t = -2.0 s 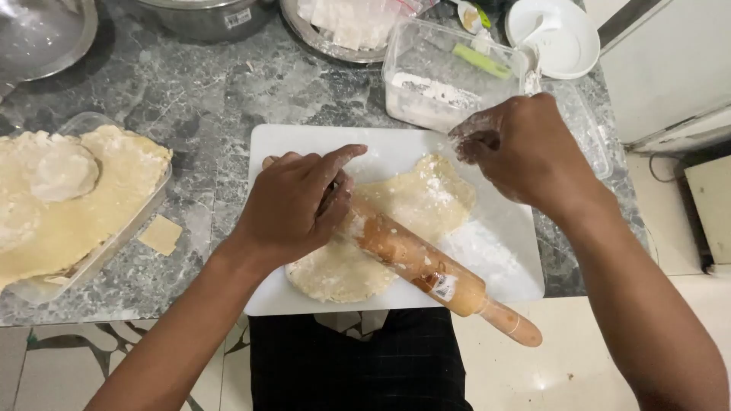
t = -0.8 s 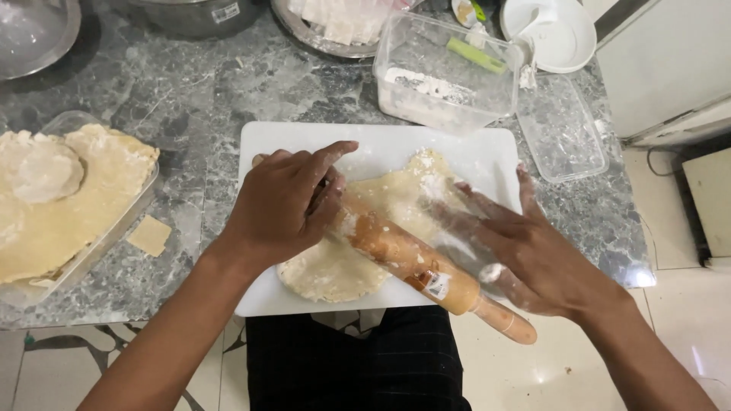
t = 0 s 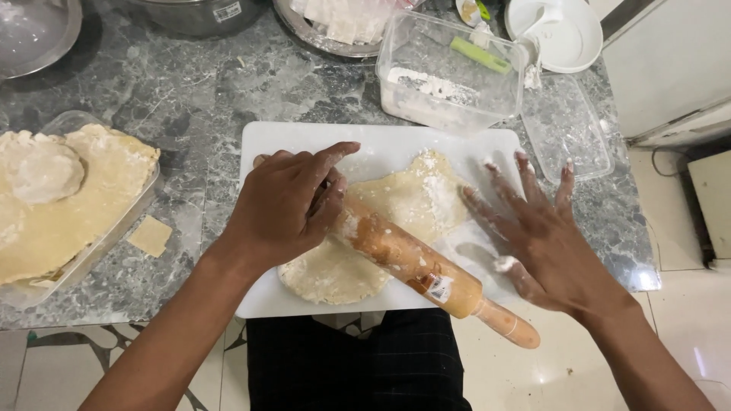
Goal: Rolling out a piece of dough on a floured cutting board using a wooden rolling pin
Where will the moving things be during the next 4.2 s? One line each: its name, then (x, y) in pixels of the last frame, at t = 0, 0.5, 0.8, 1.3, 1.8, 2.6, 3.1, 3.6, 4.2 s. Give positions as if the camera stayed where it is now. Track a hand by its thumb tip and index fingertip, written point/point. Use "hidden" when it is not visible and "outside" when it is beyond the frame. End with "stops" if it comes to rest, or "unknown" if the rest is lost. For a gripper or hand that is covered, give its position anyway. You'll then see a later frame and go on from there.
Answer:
clear plastic flour container: (449, 73) (449, 73) (449, 73) (449, 73) (449, 73) (449, 73) (429, 74) stops
right hand: (499, 264)/(466, 193) (468, 252)/(437, 184) (450, 236)/(429, 176) (435, 235)/(402, 190) (472, 142)/(468, 114) (388, 86)/(389, 102) (401, 78)/(408, 96) (392, 109)/(400, 74) (410, 104)/(403, 92)

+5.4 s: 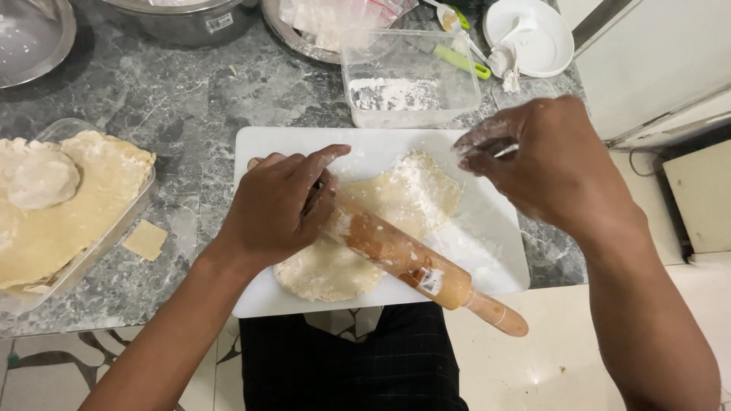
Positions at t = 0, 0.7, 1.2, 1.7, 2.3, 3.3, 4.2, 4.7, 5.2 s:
right hand: (466, 164)/(461, 145) (473, 181)/(468, 165) (470, 180)/(461, 162) (464, 235)/(434, 183) (467, 250)/(441, 189) (460, 240)/(443, 180) (479, 255)/(446, 197) (482, 268)/(444, 215) (468, 269)/(418, 225)

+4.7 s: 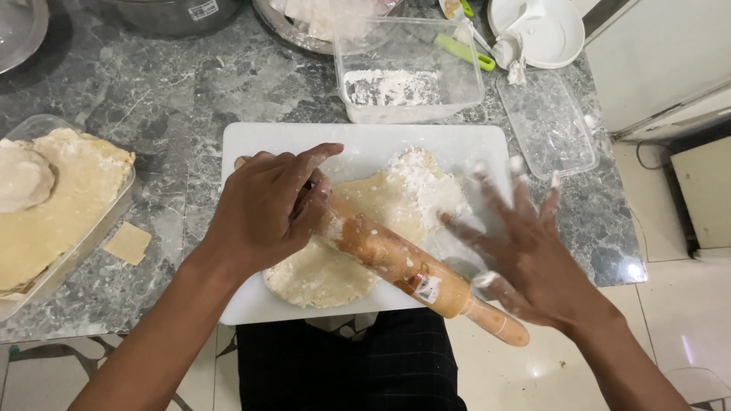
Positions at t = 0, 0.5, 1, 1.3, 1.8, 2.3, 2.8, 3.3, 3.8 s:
right hand: (482, 275)/(443, 218) (467, 277)/(415, 228) (476, 276)/(430, 214) (451, 236)/(432, 172) (447, 239)/(420, 178) (448, 267)/(407, 204) (472, 250)/(455, 187) (459, 252)/(437, 185) (465, 273)/(415, 219)

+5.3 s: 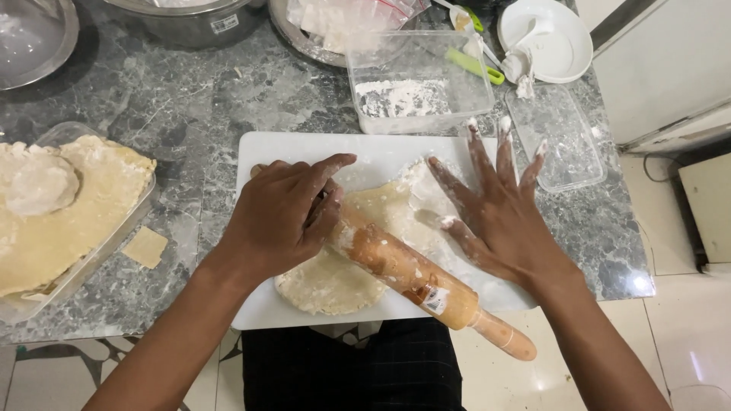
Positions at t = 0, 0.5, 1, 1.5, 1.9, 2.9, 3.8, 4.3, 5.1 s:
right hand: (443, 221)/(433, 164) (435, 219)/(439, 148) (430, 221)/(430, 159) (424, 226)/(434, 168) (429, 231)/(414, 174) (412, 228)/(396, 170) (451, 261)/(423, 214) (466, 265)/(440, 210) (428, 225)/(423, 166)

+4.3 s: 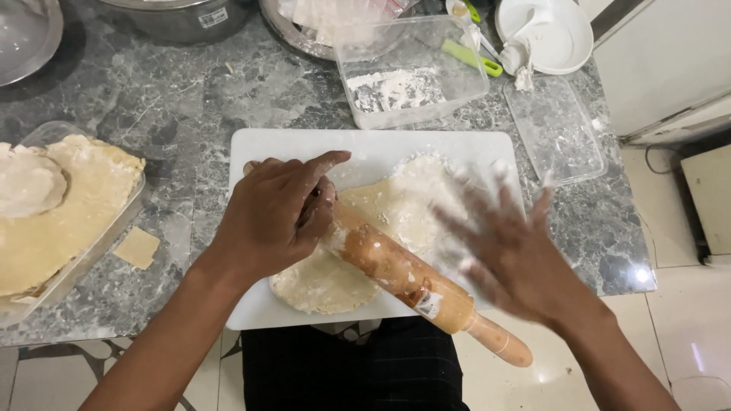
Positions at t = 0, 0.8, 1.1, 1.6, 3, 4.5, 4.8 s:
right hand: (462, 263)/(435, 207) (423, 223)/(418, 162) (404, 225)/(404, 159) (407, 211)/(400, 154) (445, 191)/(454, 184) (440, 244)/(424, 184) (429, 244)/(390, 214)

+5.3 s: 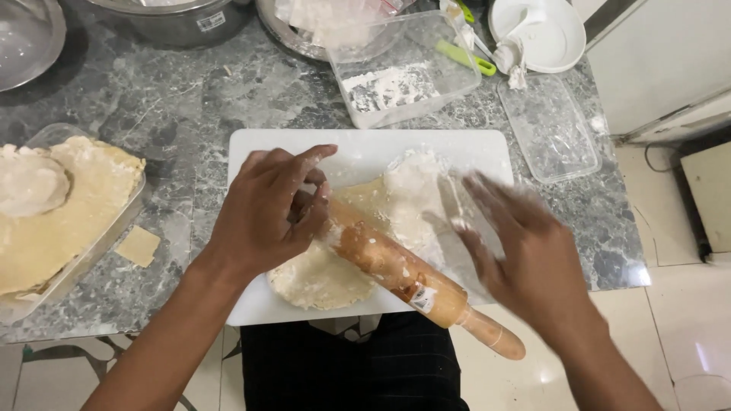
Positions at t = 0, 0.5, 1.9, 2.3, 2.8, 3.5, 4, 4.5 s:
wooden rolling pin: (382, 259) (384, 257) (428, 184) (423, 191) (418, 196) (398, 226) (405, 225) (414, 187)
left hand: (324, 193)/(334, 153) (339, 188)/(342, 158) (509, 108)/(483, 116) (506, 141)/(498, 125) (495, 144)/(487, 102) (319, 228)/(300, 174) (355, 248)/(338, 194) (364, 217)/(352, 169)
right hand: (460, 226)/(467, 179) (415, 306)/(443, 267) (512, 156)/(529, 132) (497, 165)/(511, 154) (509, 175)/(526, 139) (482, 204)/(499, 195) (467, 209)/(493, 231) (474, 158)/(490, 180)

